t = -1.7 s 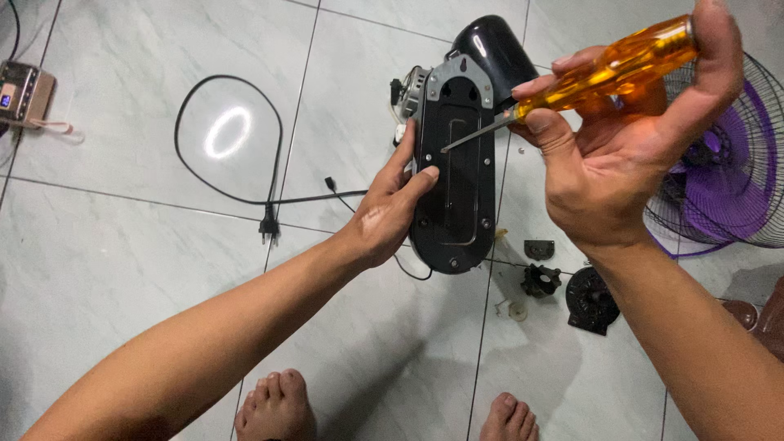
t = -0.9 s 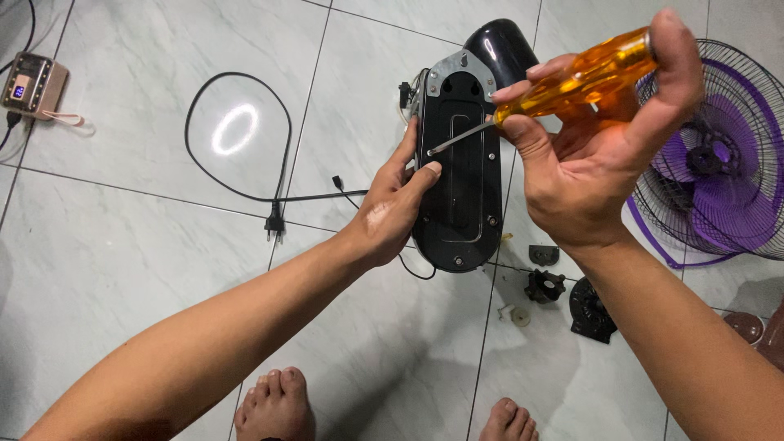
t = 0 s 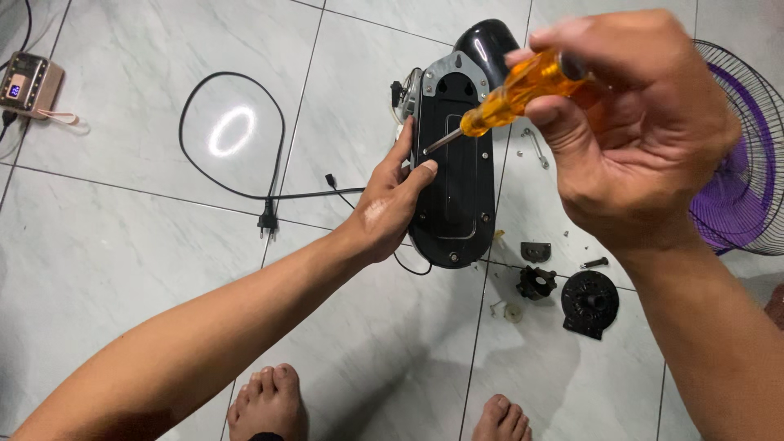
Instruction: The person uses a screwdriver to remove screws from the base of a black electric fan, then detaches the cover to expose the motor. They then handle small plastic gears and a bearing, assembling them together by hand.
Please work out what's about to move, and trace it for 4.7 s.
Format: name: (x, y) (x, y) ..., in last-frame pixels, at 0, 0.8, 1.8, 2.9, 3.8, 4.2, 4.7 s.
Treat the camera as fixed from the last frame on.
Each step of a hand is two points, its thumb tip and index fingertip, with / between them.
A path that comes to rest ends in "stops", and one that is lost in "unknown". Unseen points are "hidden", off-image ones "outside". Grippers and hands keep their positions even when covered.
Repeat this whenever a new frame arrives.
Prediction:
orange-handled screwdriver: (508, 102) (516, 103) (513, 101) (510, 100) (528, 71) (583, 63) (562, 76)
left hand: (433, 166)/(411, 119) (432, 162)/(411, 116) (430, 161)/(408, 115) (429, 160)/(411, 112) (440, 166)/(404, 110) stops
right hand: (537, 112)/(558, 50) (541, 100)/(555, 65) (546, 81)/(542, 72) (535, 85)/(542, 76) (498, 93)/(586, 33) (543, 80)/(681, 12) (516, 95)/(633, 24)

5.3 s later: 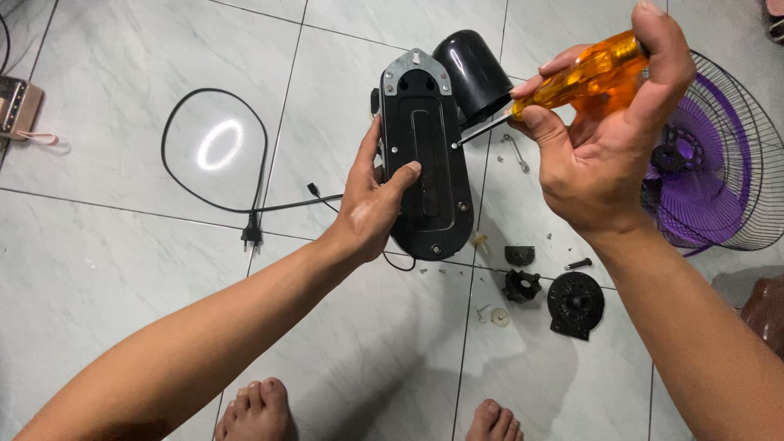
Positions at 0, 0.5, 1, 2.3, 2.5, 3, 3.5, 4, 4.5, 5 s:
orange-handled screwdriver: (560, 88) (560, 90) (539, 87) (544, 100) (555, 97) (550, 104) (545, 95) stops
right hand: (523, 111)/(627, 43) (512, 113)/(625, 49) (546, 83)/(579, 31) (563, 102)/(580, 68) (579, 88)/(593, 55) (572, 94)/(592, 76) (573, 95)/(580, 72) (572, 88)/(572, 75) (569, 83)/(582, 56) (566, 85)/(584, 59)

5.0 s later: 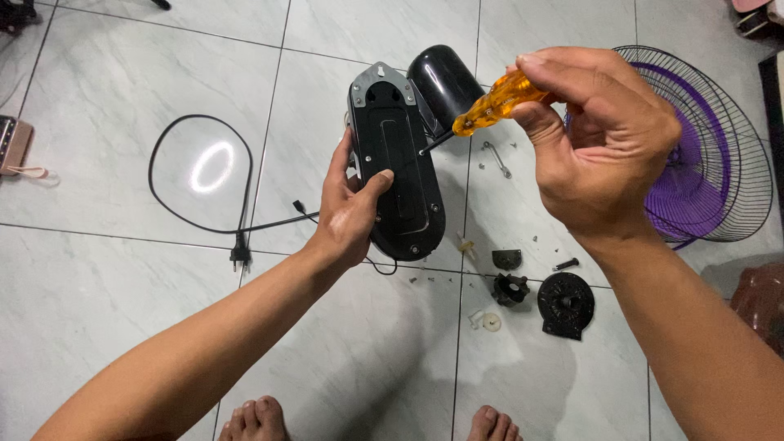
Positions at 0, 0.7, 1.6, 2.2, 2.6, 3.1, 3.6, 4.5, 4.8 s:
orange-handled screwdriver: (492, 107) (483, 99) (535, 106) (485, 152) (484, 152) (476, 166) (473, 166) (483, 177) (469, 170)
black fan base with motor: (396, 164) (397, 164) (396, 147) (393, 145) (398, 147) (400, 148) (400, 143) (395, 141) (392, 137)
left hand: (386, 178)/(351, 133) (388, 171)/(357, 136) (367, 147)/(360, 115) (360, 142)/(355, 112) (363, 143)/(357, 116) (366, 142)/(359, 119) (370, 141)/(362, 115) (369, 142)/(360, 108) (364, 139)/(356, 103)
right hand: (506, 100)/(519, 77) (453, 122)/(527, 52) (505, 132)/(624, 86) (463, 181)/(557, 144) (457, 173)/(556, 142) (434, 181)/(532, 145) (474, 180)/(525, 140) (494, 169)/(512, 146) (489, 162)/(493, 138)

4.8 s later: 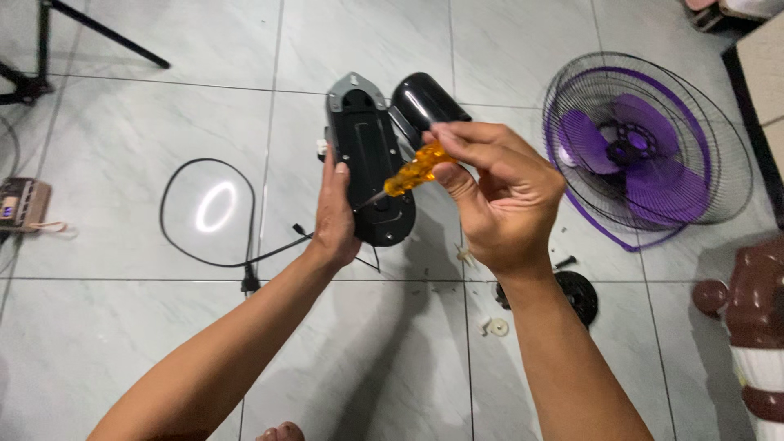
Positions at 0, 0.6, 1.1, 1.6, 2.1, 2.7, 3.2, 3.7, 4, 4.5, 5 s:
orange-handled screwdriver: (414, 172) (407, 162) (418, 161) (420, 169) (419, 168) (411, 169) (405, 165) (397, 159) (398, 146) (400, 140) (489, 106)
black fan base with motor: (370, 162) (375, 157) (370, 155) (367, 153) (363, 153) (363, 150) (359, 148) (352, 139) (349, 138) (348, 140) (338, 130)
left hand: (342, 165)/(336, 137) (347, 154)/(341, 133) (344, 157)/(337, 136) (341, 158)/(335, 134) (338, 154)/(332, 127) (336, 151)/(332, 127) (332, 152)/(335, 129) (321, 142)/(320, 121) (321, 143)/(330, 119) (329, 144)/(333, 121) (318, 130)/(327, 109)
right hand: (430, 163)/(429, 142) (423, 163)/(423, 134) (438, 149)/(437, 123) (446, 157)/(440, 135) (440, 159)/(440, 131) (429, 157)/(435, 129) (421, 153)/(426, 124) (410, 151)/(424, 119) (378, 173)/(427, 99) (380, 163)/(436, 94) (461, 122)/(558, 71)

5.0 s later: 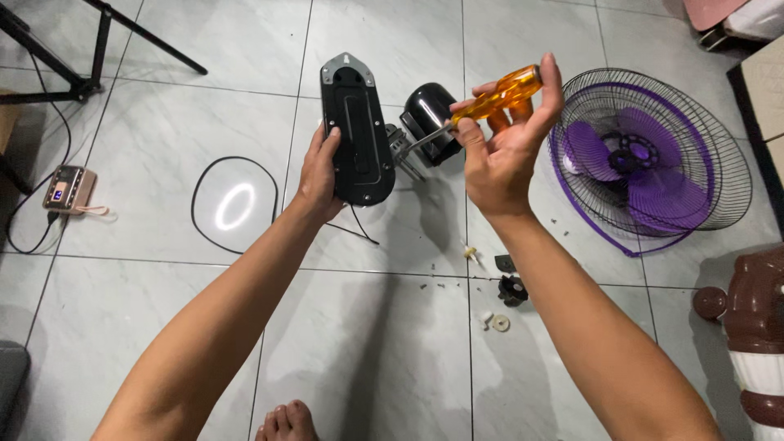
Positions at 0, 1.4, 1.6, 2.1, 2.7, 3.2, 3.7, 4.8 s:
orange-handled screwdriver: (485, 103) (425, 138) (423, 137) (419, 139) (422, 136) (421, 136) (418, 131) (414, 124)
left hand: (339, 129)/(348, 114) (355, 164)/(335, 123) (352, 161)/(331, 121) (353, 160)/(335, 118) (350, 162)/(331, 120) (351, 161)/(331, 122) (350, 159)/(332, 120) (365, 181)/(356, 139)
right hand: (462, 118)/(543, 72) (417, 152)/(442, 106) (424, 147)/(439, 113) (423, 142)/(435, 121) (421, 140)/(437, 122) (421, 135)/(436, 120) (397, 157)/(443, 101) (397, 151)/(425, 97)

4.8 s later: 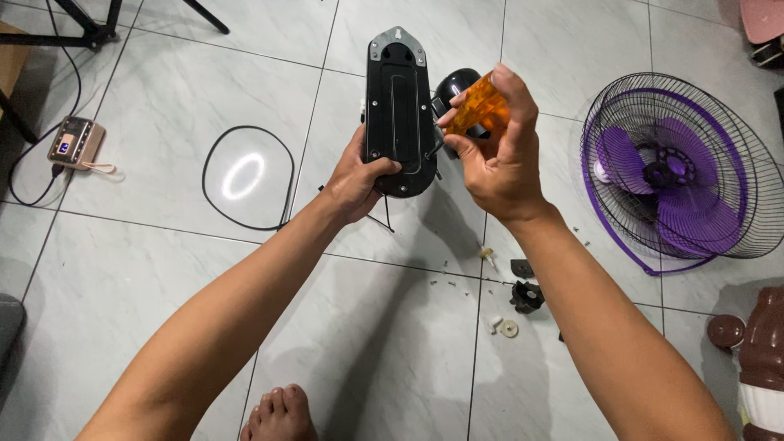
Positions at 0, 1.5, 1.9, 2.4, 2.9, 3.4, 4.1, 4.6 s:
orange-handled screwdriver: (468, 113) (468, 138) (463, 139) (440, 131) (439, 101) (447, 126) (446, 131) (443, 132)
black fan base with motor: (399, 114) (394, 102) (394, 103) (388, 93) (370, 105) (377, 89) stops
left hand: (396, 167)/(390, 121) (393, 154)/(384, 113) (394, 154)/(389, 115) (387, 148)/(376, 108) (376, 145)/(361, 120) (383, 145)/(365, 102) (386, 142)/(362, 94) (385, 144)/(362, 96)
right hand: (441, 140)/(490, 84) (438, 158)/(510, 111) (433, 159)/(503, 114) (421, 159)/(456, 108) (418, 133)/(457, 68) (425, 150)/(466, 107) (443, 143)/(461, 111) (445, 134)/(452, 112)

